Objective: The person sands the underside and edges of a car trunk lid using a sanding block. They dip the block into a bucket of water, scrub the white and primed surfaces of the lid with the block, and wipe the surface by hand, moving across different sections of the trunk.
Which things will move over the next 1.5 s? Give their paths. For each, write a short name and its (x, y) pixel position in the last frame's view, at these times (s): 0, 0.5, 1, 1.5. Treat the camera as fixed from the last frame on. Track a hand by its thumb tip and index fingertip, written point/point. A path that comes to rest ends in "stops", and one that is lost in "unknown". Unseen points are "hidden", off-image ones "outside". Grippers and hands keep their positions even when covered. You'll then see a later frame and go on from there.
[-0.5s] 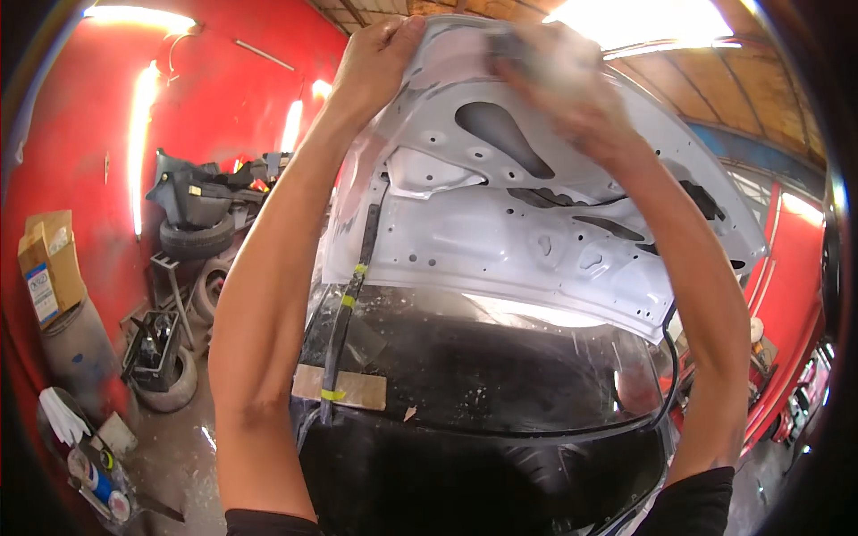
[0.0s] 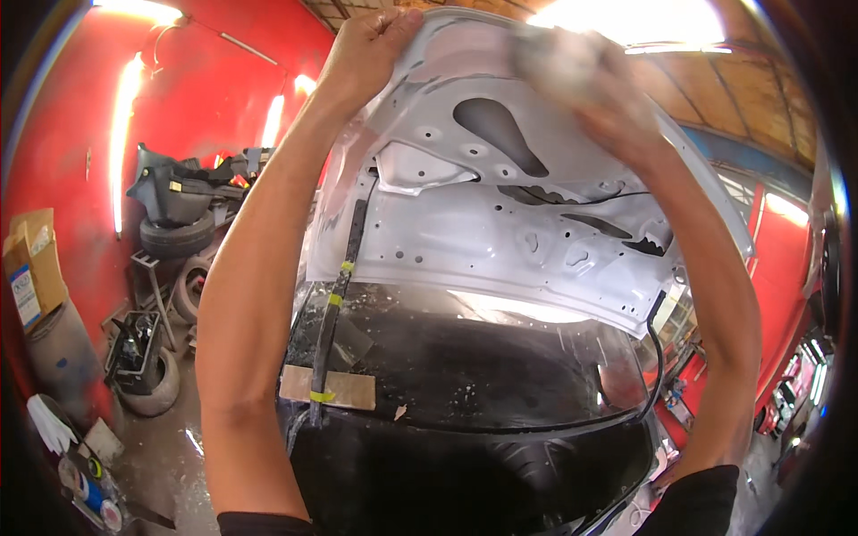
dark sanding block: (539, 56) (511, 50) (482, 53) (469, 56)
left hand: (426, 17)/(429, 29) (424, 19)/(430, 27) (416, 33)/(422, 40) (401, 29)/(415, 28)
right hand: (535, 89)/(531, 49) (515, 89)/(509, 45) (494, 91)/(478, 41) (480, 95)/(446, 46)

